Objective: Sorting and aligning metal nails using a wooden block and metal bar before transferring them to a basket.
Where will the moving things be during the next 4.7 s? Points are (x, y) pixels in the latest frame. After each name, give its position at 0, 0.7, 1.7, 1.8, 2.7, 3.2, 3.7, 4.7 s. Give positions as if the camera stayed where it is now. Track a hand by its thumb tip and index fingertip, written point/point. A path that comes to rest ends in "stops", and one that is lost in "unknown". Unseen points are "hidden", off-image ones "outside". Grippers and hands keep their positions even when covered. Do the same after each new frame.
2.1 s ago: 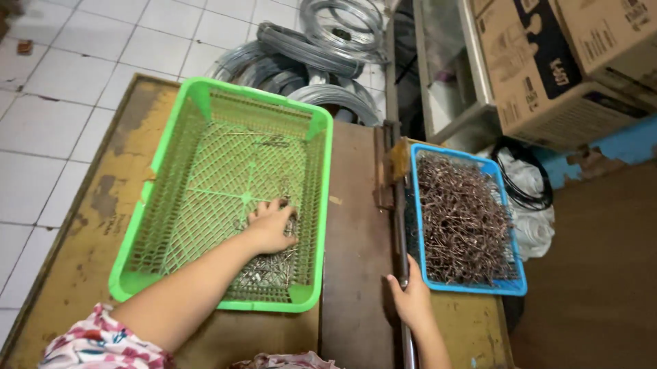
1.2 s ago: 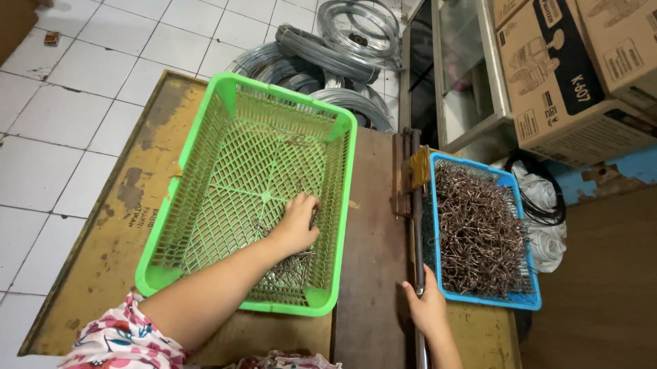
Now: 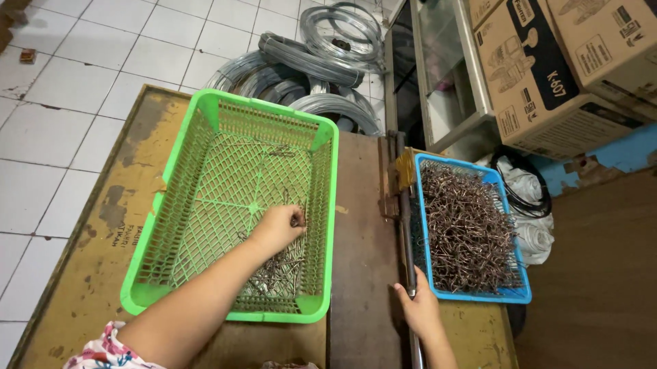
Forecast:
long metal lever bar: (410, 273) (410, 271) (407, 268) (408, 269) (426, 258) (425, 258) (418, 261) (413, 269)
bent copper wire piece: (298, 219) hidden (303, 209) (312, 199) (381, 179) (391, 180) (397, 181) (401, 183)
left hand: (300, 230)/(301, 227) (285, 271)/(286, 256) (300, 218)/(308, 205) (312, 211)/(317, 198) (371, 182)/(374, 179) (382, 181)/(388, 180) (379, 183)/(382, 165) (460, 279)/(462, 240)
right hand: (399, 288)/(411, 266) (399, 285)/(413, 263) (398, 284)/(413, 258) (398, 284)/(414, 257) (412, 279)/(427, 250) (416, 281)/(428, 251) (411, 282)/(422, 256) (399, 282)/(404, 294)

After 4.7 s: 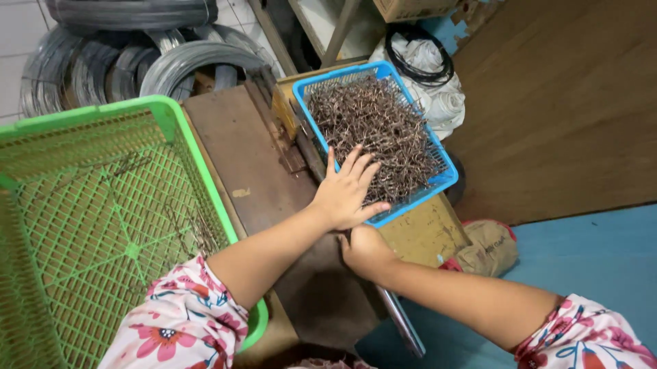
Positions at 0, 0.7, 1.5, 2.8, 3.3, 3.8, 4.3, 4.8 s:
left hand: (388, 207)/(377, 164) (384, 208)/(375, 166) (268, 138)/(266, 131) (258, 212)/(242, 218) (285, 226)/(264, 109) (207, 259)/(143, 220) (225, 285)/(204, 247) (198, 286)/(202, 255)
right hand: (335, 235)/(346, 242) (332, 233)/(342, 245) (334, 239)/(339, 207) (327, 243)/(335, 214) (332, 246)/(337, 214) stops

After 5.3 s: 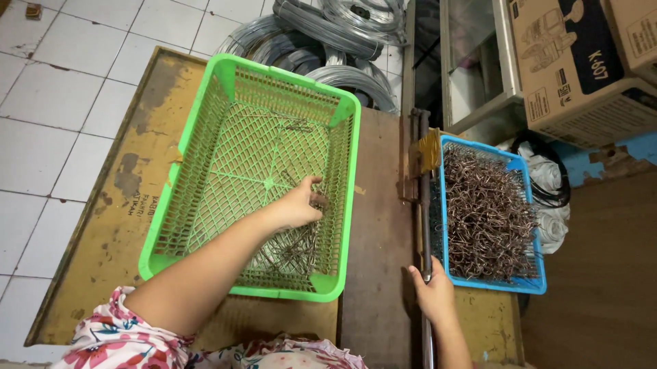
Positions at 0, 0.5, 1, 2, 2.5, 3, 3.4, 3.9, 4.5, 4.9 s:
long metal lever bar: (426, 255) (425, 256) (424, 257) (425, 257) (425, 257) (421, 256) (437, 260) (441, 258) (437, 256) (434, 257)
bent copper wire piece: (318, 200) (315, 214) (319, 199) (325, 199) (322, 193) (366, 185) (392, 172) (398, 169) (413, 171) (417, 171)
left hand: (316, 218)/(320, 179) (320, 227)/(318, 221) (329, 213)/(324, 194) (333, 211)/(339, 202) (332, 202)/(334, 199) (348, 202)/(356, 178) (387, 161)/(387, 173) (387, 172)/(386, 170) (402, 179)/(405, 173) (404, 177)/(409, 167)
right hand: (413, 270)/(422, 257) (413, 270)/(421, 258) (412, 270)/(419, 258) (412, 271)/(420, 258) (413, 271)/(420, 260) (406, 272)/(419, 259) (420, 278)/(443, 252) (425, 280)/(445, 250) (426, 278)/(442, 248) (423, 275)/(438, 249)

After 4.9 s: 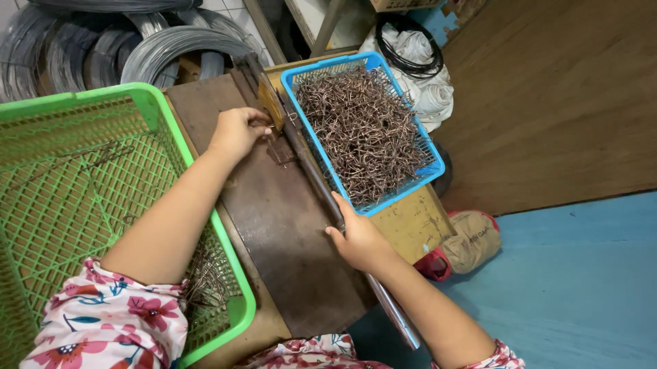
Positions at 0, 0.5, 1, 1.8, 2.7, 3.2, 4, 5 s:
long metal lever bar: (332, 206) (334, 210) (328, 206) (325, 205) (327, 208) (348, 202) (331, 218) (332, 207)
bent copper wire piece: (279, 123) (275, 128) (275, 128) (275, 128) (271, 129) (280, 159) hidden hidden
left hand: (271, 135)/(270, 123) (374, 193)/(367, 158) (375, 197)/(370, 157) (369, 196)/(370, 157) (266, 131)/(265, 127) (276, 159)/(277, 158) (290, 165)/(254, 69) (212, 278)/(193, 231)
right hand: (329, 231)/(332, 195) (326, 235)/(341, 225) (329, 228)/(338, 231) (327, 232)/(338, 235) (326, 237)/(328, 192) (343, 223)/(344, 172) (331, 247)/(336, 203) (332, 231)/(331, 195)

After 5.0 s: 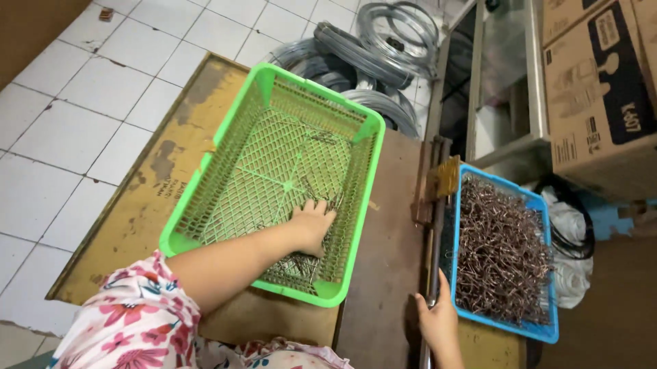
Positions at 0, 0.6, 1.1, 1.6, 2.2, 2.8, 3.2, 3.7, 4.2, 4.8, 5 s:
long metal lever bar: (433, 281) (432, 282) (432, 284) (434, 282) (431, 280) (437, 283) (455, 285) (455, 283) (452, 280) (449, 279) (446, 282)
bent copper wire piece: hidden hidden (339, 207) (344, 213) (316, 201) (382, 204) (404, 190) (412, 188) (422, 193) (432, 196) (437, 197)
left hand: (317, 256)/(330, 216) (319, 246)/(325, 231) (344, 213)/(344, 204) (343, 222)/(354, 220) (315, 207)/(307, 200) (379, 198)/(383, 197) (393, 191)/(398, 186) (395, 188)/(400, 187) (412, 195)/(418, 192) (420, 197)/(425, 193) (421, 194)/(426, 181)
right hand: (420, 299)/(439, 271) (419, 298)/(437, 273) (420, 299)/(438, 275) (420, 298)/(439, 275) (419, 295)/(438, 272) (424, 296)/(447, 264) (439, 299)/(457, 266) (441, 299)/(458, 266) (439, 297)/(457, 264) (436, 296)/(456, 265) (434, 297)/(453, 269)

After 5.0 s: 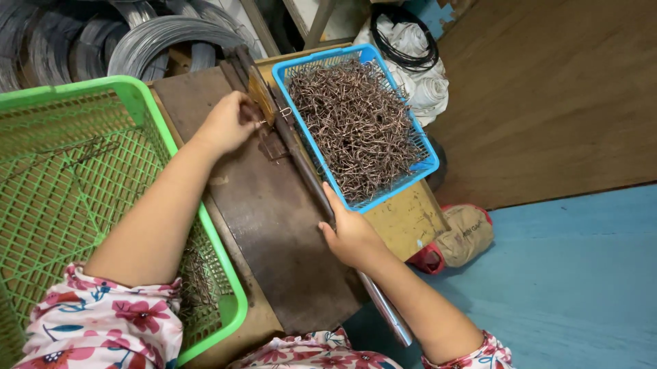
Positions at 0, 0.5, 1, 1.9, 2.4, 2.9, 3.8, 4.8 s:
left hand: (256, 126)/(251, 109) (373, 179)/(368, 149) (373, 182)/(368, 149) (369, 184)/(364, 149) (260, 135)/(241, 105) (253, 131)/(254, 128) (302, 93)/(266, 23) (151, 220)/(142, 218)
right hand: (323, 229)/(325, 187) (321, 224)/(334, 219) (320, 224)/(336, 224) (321, 222)/(334, 226) (323, 225)/(319, 186) (335, 230)/(325, 183) (325, 238)/(323, 191) (320, 234)/(317, 190)

